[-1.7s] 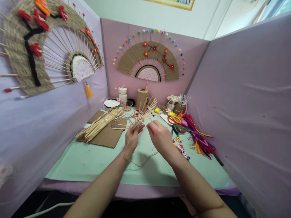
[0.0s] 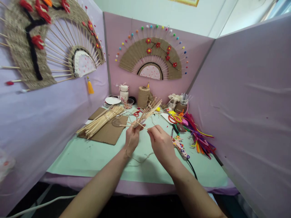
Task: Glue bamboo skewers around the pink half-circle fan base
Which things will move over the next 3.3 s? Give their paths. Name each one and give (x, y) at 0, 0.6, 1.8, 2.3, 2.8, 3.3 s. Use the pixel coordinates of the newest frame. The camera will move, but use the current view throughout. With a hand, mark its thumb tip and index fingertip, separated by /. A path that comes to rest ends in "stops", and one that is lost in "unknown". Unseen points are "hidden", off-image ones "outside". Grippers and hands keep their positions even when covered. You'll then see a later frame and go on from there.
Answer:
single bamboo skewer: (143, 126) (142, 129) (141, 133) (148, 125) (148, 123) (150, 131)
right hand: (151, 132)/(148, 136) (150, 135)/(146, 138) (147, 139)/(143, 143) (161, 129)/(158, 127) (161, 120)/(160, 113) (148, 124)/(147, 124)

